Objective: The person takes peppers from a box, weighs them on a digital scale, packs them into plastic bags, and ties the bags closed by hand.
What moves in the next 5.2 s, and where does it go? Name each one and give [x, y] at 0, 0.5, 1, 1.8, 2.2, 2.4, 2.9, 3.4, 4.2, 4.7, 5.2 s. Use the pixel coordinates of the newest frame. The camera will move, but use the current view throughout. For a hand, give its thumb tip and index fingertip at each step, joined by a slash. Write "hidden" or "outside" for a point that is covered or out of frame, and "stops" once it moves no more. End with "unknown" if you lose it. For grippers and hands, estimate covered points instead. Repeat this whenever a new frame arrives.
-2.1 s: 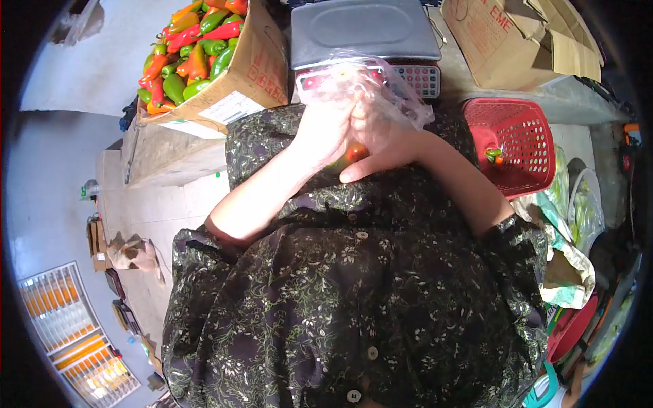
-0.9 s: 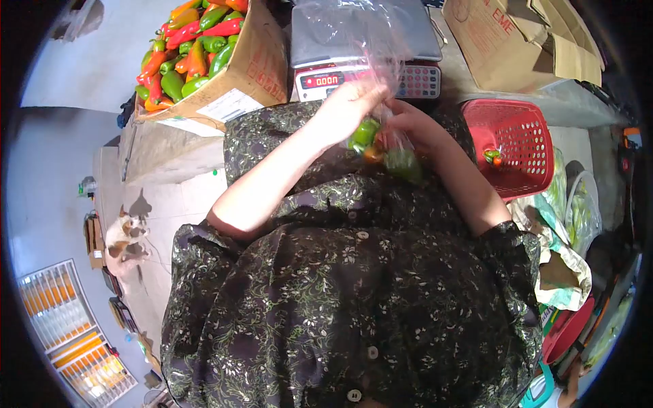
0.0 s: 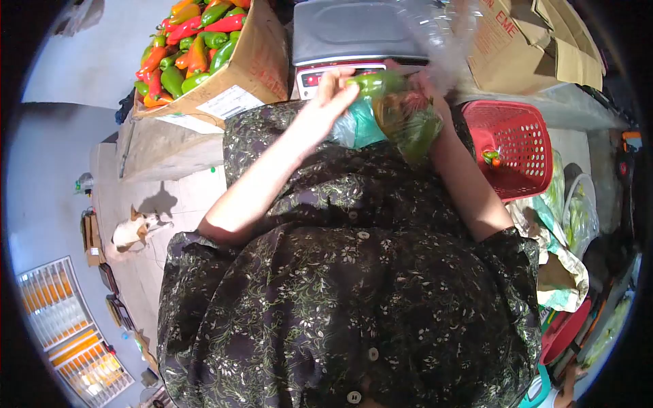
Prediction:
clear plastic bag of peppers: [399, 110] [364, 61] [343, 26] [328, 28] [326, 33] [327, 31] [331, 25] [341, 25] [352, 22] [353, 22] [346, 20]
left hand: [352, 84]/[354, 72] [365, 67]/[357, 47] [328, 20]/[314, 3] [374, 72]/[371, 71] [393, 83]/[388, 75] [383, 70]/[380, 65] [326, 37]/[307, 22] [338, 32]/[326, 18] [339, 21]/[338, 11] [336, 25]/[328, 7] [335, 26]/[313, 9]
right hand: [418, 75]/[387, 70] [439, 39]/[411, 27] [406, 64]/[402, 61] [391, 82]/[385, 80] [353, 62]/[343, 39] [350, 45]/[347, 24] [349, 36]/[343, 26] [357, 42]/[340, 31] [372, 38]/[377, 41] [364, 39]/[371, 39] [352, 40]/[359, 40]

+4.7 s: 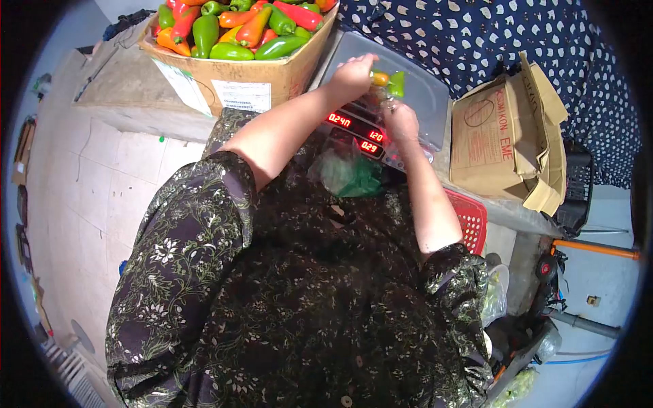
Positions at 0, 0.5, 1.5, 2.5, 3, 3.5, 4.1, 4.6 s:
clear plastic bag of peppers: [385, 86] [383, 83] [384, 78] [381, 76] [383, 81] [383, 80] [389, 85] [402, 85]
left hand: [370, 80]/[374, 60] [372, 82]/[366, 56] [383, 93]/[367, 72] [371, 87]/[369, 72] [382, 93]/[369, 72] [378, 91]/[369, 68] [382, 93]/[394, 70] [424, 92]/[430, 87]
right hand: [385, 105]/[387, 107] [377, 101]/[379, 103] [389, 93]/[395, 88] [389, 99]/[385, 84] [380, 102]/[379, 96] [399, 92]/[399, 89] [378, 115]/[383, 93] [470, 148]/[492, 119]

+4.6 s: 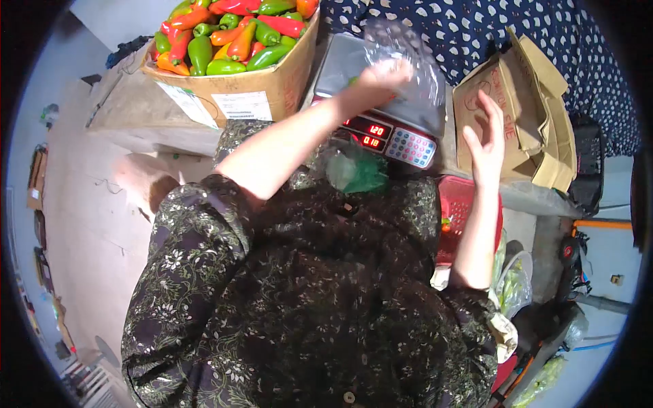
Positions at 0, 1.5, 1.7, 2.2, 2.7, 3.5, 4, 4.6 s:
clear plastic bag of peppers: [388, 76] [372, 172] [370, 193] [384, 191] [379, 202] [387, 217] [378, 218] [373, 209]
left hand: [410, 80]/[415, 74] [360, 140]/[384, 153] [367, 172]/[379, 175] [388, 165]/[391, 161] [386, 179]/[386, 172] [396, 202]/[402, 201] [405, 177]/[409, 176] [398, 164]/[398, 170]
right hand: [461, 126]/[480, 95] [398, 156]/[392, 134] [399, 149]/[383, 122] [400, 156]/[383, 134] [380, 195]/[362, 180] [404, 206]/[387, 185] [342, 222]/[326, 213] [357, 197]/[346, 189]

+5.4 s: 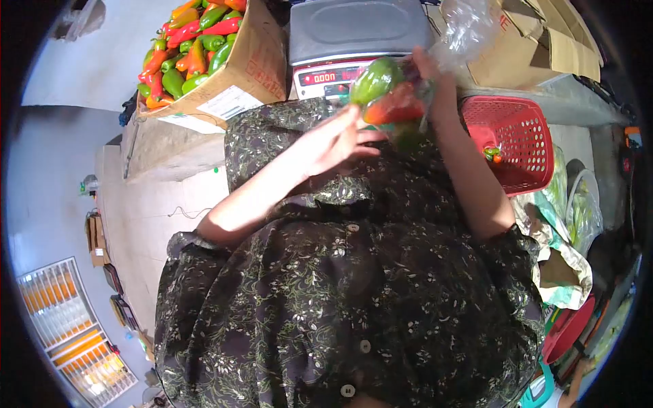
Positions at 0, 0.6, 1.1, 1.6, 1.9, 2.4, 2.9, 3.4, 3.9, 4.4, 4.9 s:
clear plastic bag of peppers: [393, 103] [384, 119] [361, 125] [375, 121] [370, 120] [388, 108] [388, 159] [366, 161] [368, 157] [372, 160] [358, 152]
left hand: [351, 103]/[382, 102] [363, 147]/[380, 129] [348, 129]/[372, 110] [341, 132]/[366, 104] [329, 97]/[379, 112] [355, 135]/[375, 115] [375, 126]/[387, 94] [300, 36]/[303, 55] [177, 13]/[187, 9] [354, 131]/[348, 125] [336, 126]/[331, 117]
right hand: [412, 53]/[404, 62] [392, 94]/[387, 103] [386, 110]/[388, 93] [400, 106]/[390, 90] [407, 94]/[410, 90] [415, 77]/[403, 73] [373, 128]/[367, 151] [367, 130]/[368, 151] [372, 126]/[368, 144] [376, 129]/[368, 147] [365, 128]/[341, 109]

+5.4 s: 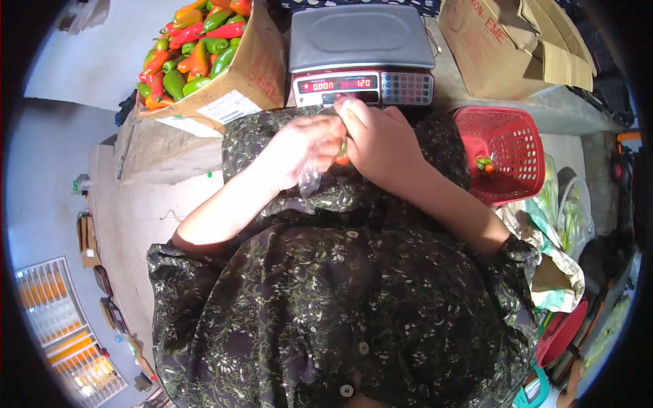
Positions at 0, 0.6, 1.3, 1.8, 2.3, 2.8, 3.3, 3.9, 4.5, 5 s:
clear plastic bag of peppers: [342, 153] [350, 159] [301, 73] [369, 178] [358, 155] [358, 144] [323, 66] [360, 151] [348, 140] [339, 107]
left hand: [336, 118]/[343, 135] [318, 127]/[321, 111] [332, 100]/[340, 101] [348, 136]/[350, 108] [325, 124]/[326, 117] [335, 110]/[328, 106] [325, 86]/[341, 87] [340, 123]/[350, 112] [326, 112]/[322, 106] [328, 88]/[335, 106]
right hand: [349, 137]/[343, 113] [355, 114]/[330, 106] [346, 115]/[320, 75] [367, 123]/[385, 139] [356, 126]/[343, 109] [361, 127]/[352, 111] [346, 122]/[327, 65] [376, 98]/[372, 108] [359, 105]/[347, 98] [347, 126]/[339, 88]

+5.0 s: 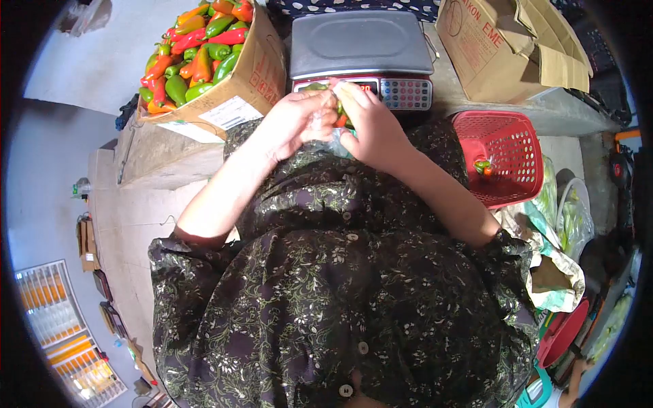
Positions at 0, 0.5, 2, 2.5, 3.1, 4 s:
clear plastic bag of peppers: [337, 110] [369, 154] [351, 156] [286, 106] [357, 168] [278, 92]
left hand: [325, 92]/[332, 109] [343, 116]/[346, 102] [330, 116]/[329, 137] [327, 147]/[333, 133] [318, 135]/[328, 126] [328, 117]/[332, 106]
right hand: [344, 129]/[336, 92] [394, 88]/[376, 110] [335, 137]/[332, 108] [356, 113]/[331, 110] [347, 123]/[337, 119] [360, 97]/[316, 83]

